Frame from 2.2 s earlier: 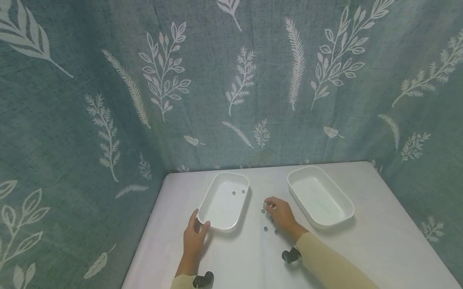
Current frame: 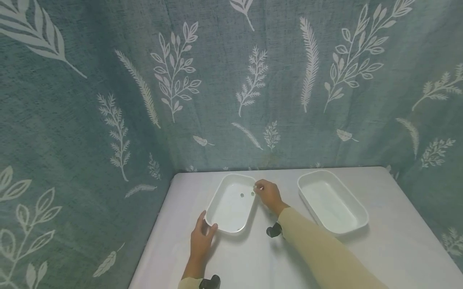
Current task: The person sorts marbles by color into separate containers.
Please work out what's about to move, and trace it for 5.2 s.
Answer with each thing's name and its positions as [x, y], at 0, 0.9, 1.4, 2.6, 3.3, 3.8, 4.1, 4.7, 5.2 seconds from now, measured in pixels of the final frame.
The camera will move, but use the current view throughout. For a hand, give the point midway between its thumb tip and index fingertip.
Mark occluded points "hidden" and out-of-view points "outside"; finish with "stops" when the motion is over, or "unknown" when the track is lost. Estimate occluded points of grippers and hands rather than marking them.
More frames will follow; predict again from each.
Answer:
green glass marble: hidden hidden hidden [289, 216] [290, 218] [289, 218] [289, 216] [280, 215] [269, 213]
right hand: [250, 186] [261, 191] [271, 197] [283, 214] [282, 216] [283, 215] [282, 214] [273, 212] [261, 210]

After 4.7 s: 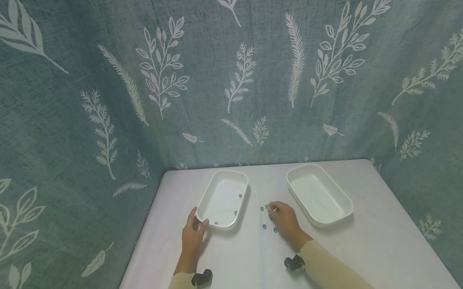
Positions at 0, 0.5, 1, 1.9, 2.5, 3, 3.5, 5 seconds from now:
green glass marble: [270, 209] [258, 208] [249, 208] [236, 214] [235, 216] hidden hidden hidden
right hand: [263, 206] [251, 205] [241, 206] [229, 211] [228, 214] [231, 214] [248, 208] [260, 204]

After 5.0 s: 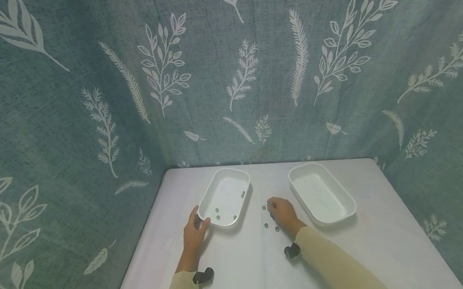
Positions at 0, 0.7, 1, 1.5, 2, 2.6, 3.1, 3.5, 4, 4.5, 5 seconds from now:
green glass marble: [269, 204] [270, 203] [269, 201] [264, 201] [256, 198] [247, 194] [243, 192] [239, 194] hidden hidden hidden
right hand: [262, 203] [263, 203] [263, 201] [257, 199] [249, 196] [240, 193] [237, 190] [237, 190] [241, 191] [253, 193] [260, 200]

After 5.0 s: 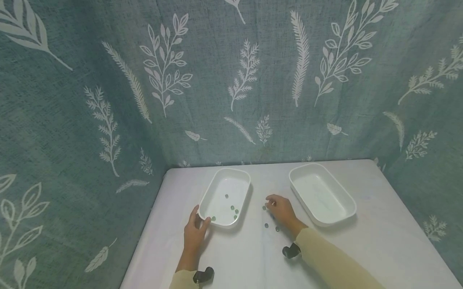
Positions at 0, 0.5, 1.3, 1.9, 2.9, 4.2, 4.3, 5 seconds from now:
green glass marble: [264, 208] [264, 208] [264, 207] [265, 208] [261, 209] [246, 211] [244, 211] [236, 215]
right hand: [260, 200] [260, 203] [257, 205] [258, 206] [255, 207] [236, 211] [234, 212] [230, 214]

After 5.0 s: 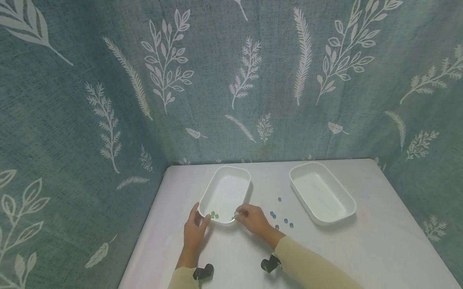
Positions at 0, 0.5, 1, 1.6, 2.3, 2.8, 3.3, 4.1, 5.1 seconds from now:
right hand: [230, 212] [230, 213] [236, 213] [269, 207] [319, 216] [340, 215] [344, 211] stops

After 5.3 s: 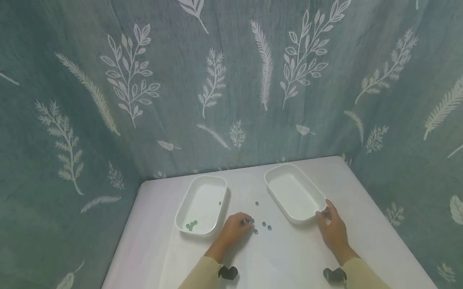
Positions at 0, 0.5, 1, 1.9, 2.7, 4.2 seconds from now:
blue glass marble: [251, 222] [254, 215] [258, 207] [268, 196] [276, 193] [293, 186]
left hand: [247, 221] [250, 212] [253, 205] [263, 195] [270, 193] [248, 202]

